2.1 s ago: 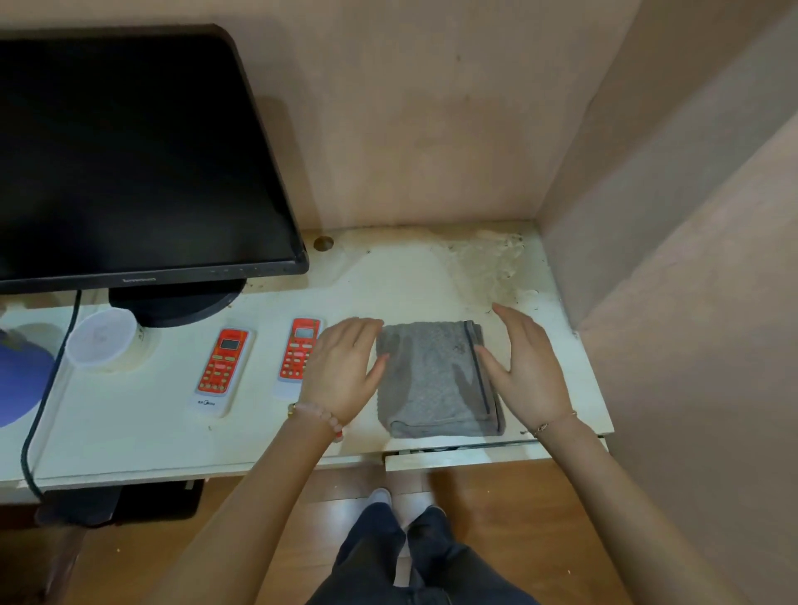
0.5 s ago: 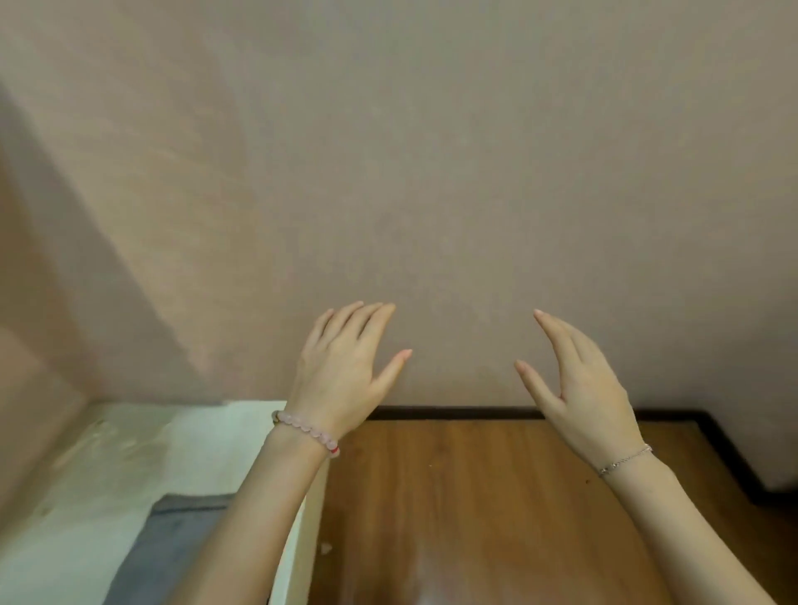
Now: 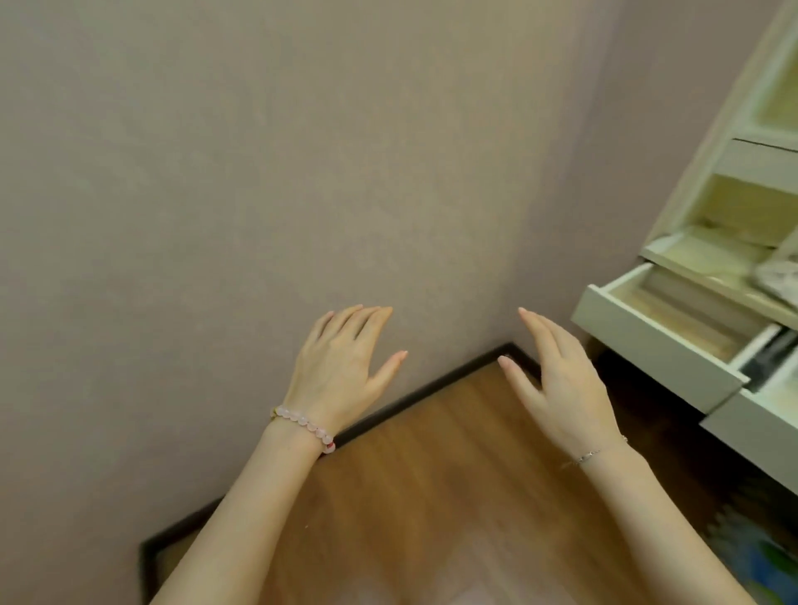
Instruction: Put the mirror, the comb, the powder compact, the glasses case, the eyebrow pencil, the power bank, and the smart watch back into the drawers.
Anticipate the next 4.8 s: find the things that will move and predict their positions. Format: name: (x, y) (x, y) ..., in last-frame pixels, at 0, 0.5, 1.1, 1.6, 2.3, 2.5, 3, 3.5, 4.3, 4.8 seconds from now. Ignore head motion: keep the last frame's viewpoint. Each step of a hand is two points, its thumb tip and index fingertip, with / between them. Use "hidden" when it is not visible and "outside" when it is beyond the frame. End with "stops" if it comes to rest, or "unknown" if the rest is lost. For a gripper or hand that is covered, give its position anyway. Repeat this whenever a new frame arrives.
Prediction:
left hand: (401, 349)/(383, 317) (515, 271)/(506, 253) (579, 209)/(583, 201) (659, 206)/(659, 201) (722, 222)/(725, 221) (741, 225)/(745, 225) outside outside outside outside
right hand: (502, 356)/(522, 309) (603, 296)/(631, 269) (635, 241)/(673, 225) (714, 229)/(747, 227) (768, 238)/outside (791, 242)/outside outside outside outside outside

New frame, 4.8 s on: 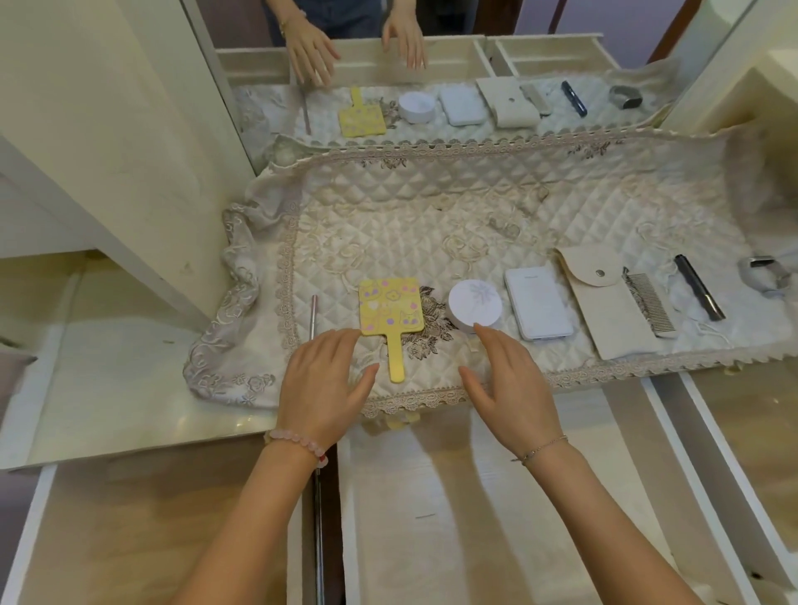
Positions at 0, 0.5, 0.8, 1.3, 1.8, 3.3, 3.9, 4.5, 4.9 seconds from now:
yellow hand mirror: (391, 312) (391, 311) (391, 311) (391, 321) (452, 300) (590, 297) (595, 298) (558, 322) (428, 414)
cream comb: (651, 304) (651, 304) (651, 304) (651, 304) (651, 304) (652, 304) (680, 307) (703, 337) (579, 385)
left hand: (373, 361)/(358, 336) (402, 349)/(379, 346) (403, 345)/(387, 348) (401, 360)/(399, 361) (462, 352)/(456, 345) (613, 342)/(598, 334) (615, 347)/(606, 338) (559, 375)/(565, 373) (439, 474)/(451, 472)
right hand: (464, 364)/(474, 327) (486, 347)/(500, 312) (495, 352)/(511, 315) (506, 363)/(523, 325) (601, 382)/(623, 337) (659, 311)/(670, 309) (683, 320)/(683, 314) (716, 360)/(701, 344) (596, 404)/(584, 389)

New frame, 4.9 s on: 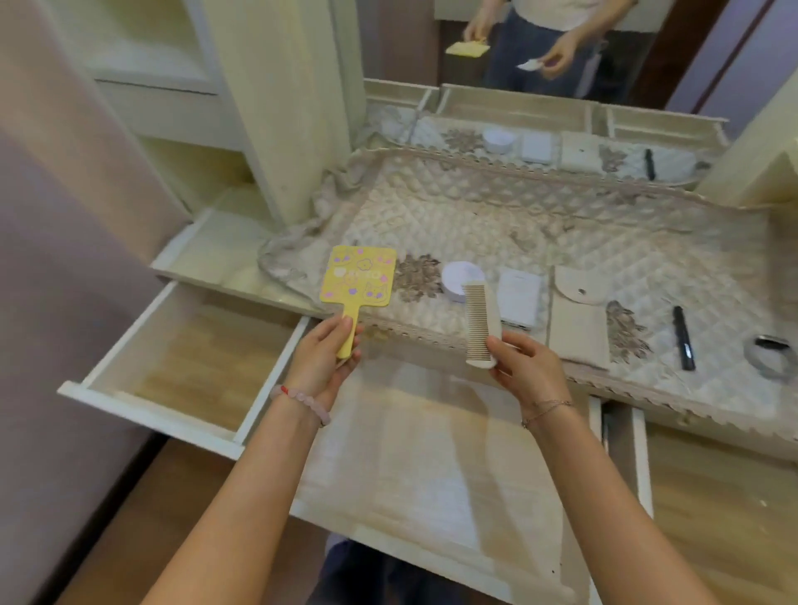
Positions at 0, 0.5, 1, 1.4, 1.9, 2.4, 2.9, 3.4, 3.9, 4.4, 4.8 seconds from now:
yellow hand mirror: (359, 281) (167, 314) (89, 335) (149, 321) (208, 327) (218, 340) (219, 340) (211, 340) stops
cream comb: (481, 324) (312, 333) (204, 355) (227, 345) (251, 355) (257, 362) stops
left hand: (352, 319)/(358, 319) (166, 357)/(171, 352) (76, 372)/(88, 367) (134, 347)/(141, 344) (191, 345)/(195, 345) (197, 368)/(197, 361) (201, 372)/(197, 364) (192, 351)/(195, 339) (138, 284)/(154, 264) (125, 269)/(145, 239) (140, 271)/(168, 236)
right hand: (487, 339)/(488, 333) (306, 350)/(314, 344) (190, 369)/(199, 363) (216, 352)/(228, 351) (243, 363)/(251, 361) (248, 375)/(255, 371) (252, 377)/(258, 374) (240, 353)/(260, 345) (179, 297)/(224, 279) (165, 292)/(213, 270) (187, 296)/(242, 271)

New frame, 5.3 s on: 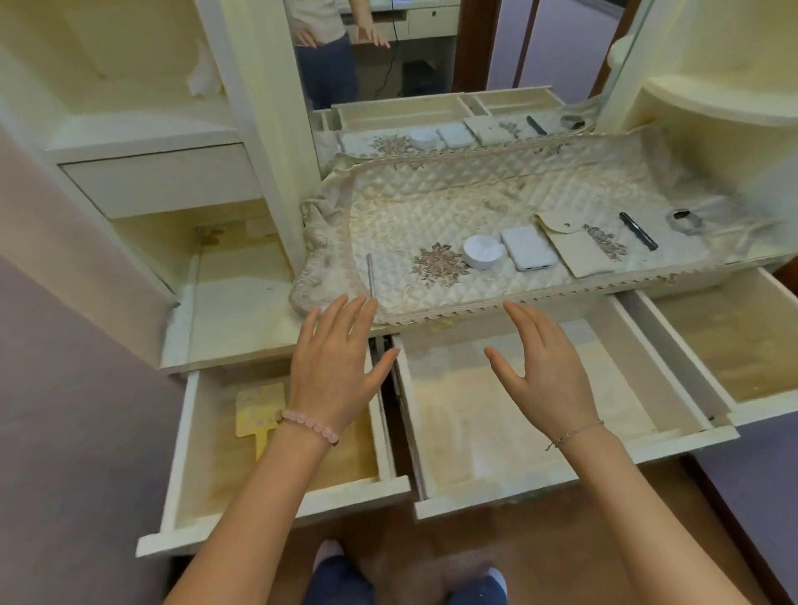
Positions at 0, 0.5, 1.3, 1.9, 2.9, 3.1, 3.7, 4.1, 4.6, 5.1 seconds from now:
thin silver eyebrow pencil: (370, 277) (370, 277) (370, 277) (370, 277) (383, 281) (384, 278) (427, 283) (455, 354) (446, 393) (441, 403)
round white powder compact: (483, 251) (483, 251) (483, 251) (483, 251) (473, 249) (473, 249) (511, 282) (531, 338) (520, 378) (491, 393)
left hand: (394, 345)/(366, 305) (509, 356)/(468, 320) (502, 284)/(473, 265) (417, 279)/(396, 269) (376, 292)/(370, 281) (381, 289)/(374, 279) (426, 304)/(425, 295) (459, 377)/(458, 368) (451, 416)/(453, 405) (449, 419)/(447, 417)
right hand: (488, 347)/(504, 302) (611, 349)/(607, 305) (580, 278)/(577, 255) (499, 259)/(506, 242) (473, 252)/(486, 254) (474, 256)/(482, 258) (520, 290)/(522, 287) (541, 346)/(543, 342) (528, 386)/(531, 384) (500, 401)/(510, 394)

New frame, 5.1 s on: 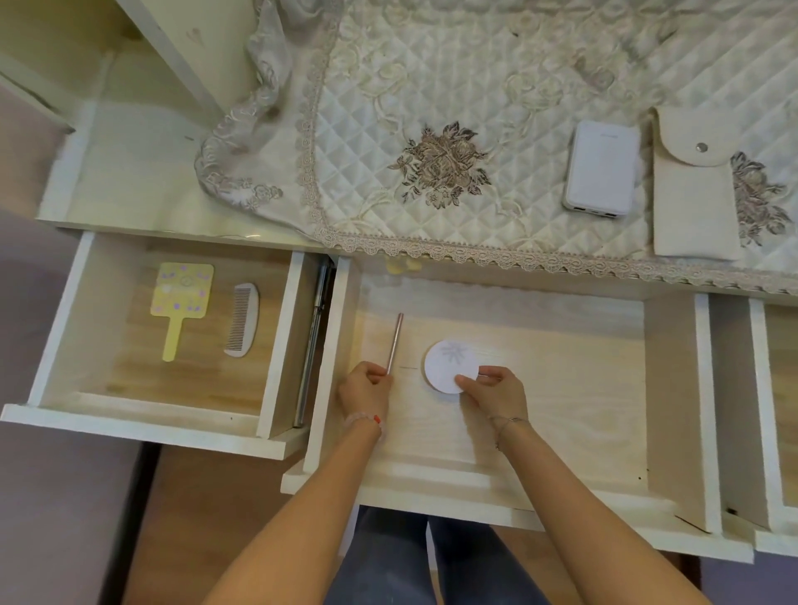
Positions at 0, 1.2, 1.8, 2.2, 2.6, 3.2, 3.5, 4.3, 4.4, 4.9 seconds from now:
thin silver eyebrow pencil: (394, 347) (408, 370) stops
beige glasses case: (696, 183) (696, 183) (696, 183) (696, 183) (696, 183) (698, 183) (697, 184) (695, 268) (664, 291) (523, 376)
black cosmetic pen: outside outside outside outside outside outside outside outside (780, 275) (634, 371)
left hand: (386, 376)/(385, 373) (388, 345)/(381, 318) (506, 265)/(489, 212) (623, 250)/(600, 195) (733, 250)/(684, 210) (709, 219)/(641, 196) (706, 220)/(653, 207) (681, 307)/(649, 282) (654, 330)/(619, 303) (517, 404)/(488, 380)
right hand: (458, 378)/(477, 372) (506, 349)/(531, 306) (617, 318)/(666, 262) (767, 302)/outside outside outside outside outside (777, 308)/(766, 303) (635, 397)/(629, 382)

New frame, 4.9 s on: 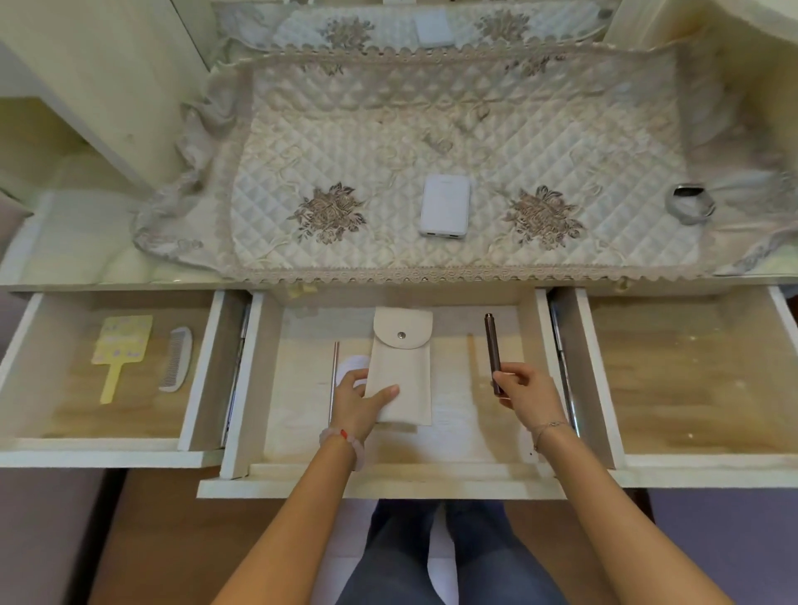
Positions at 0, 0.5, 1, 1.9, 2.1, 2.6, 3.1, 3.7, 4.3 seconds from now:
beige glasses case: (400, 365) (423, 373) (423, 373) (427, 385) stops
black cosmetic pen: (494, 353) (490, 371) (479, 379) (472, 378) stops
left hand: (398, 389)/(378, 374) (422, 394)/(399, 383) (419, 400)/(401, 392) (413, 371)/(401, 346) (433, 332)/(422, 297) (493, 284)/(470, 245) (583, 276)/(550, 244) (687, 241)/(640, 223) (650, 243)/(610, 229)
right hand: (497, 374)/(495, 364) (488, 389)/(491, 383) (478, 396)/(483, 392) (491, 366)/(500, 345) (521, 329)/(535, 295) (605, 296)/(630, 255) (690, 280)/(716, 237) (760, 226)/(765, 196) (704, 202)/(704, 206)

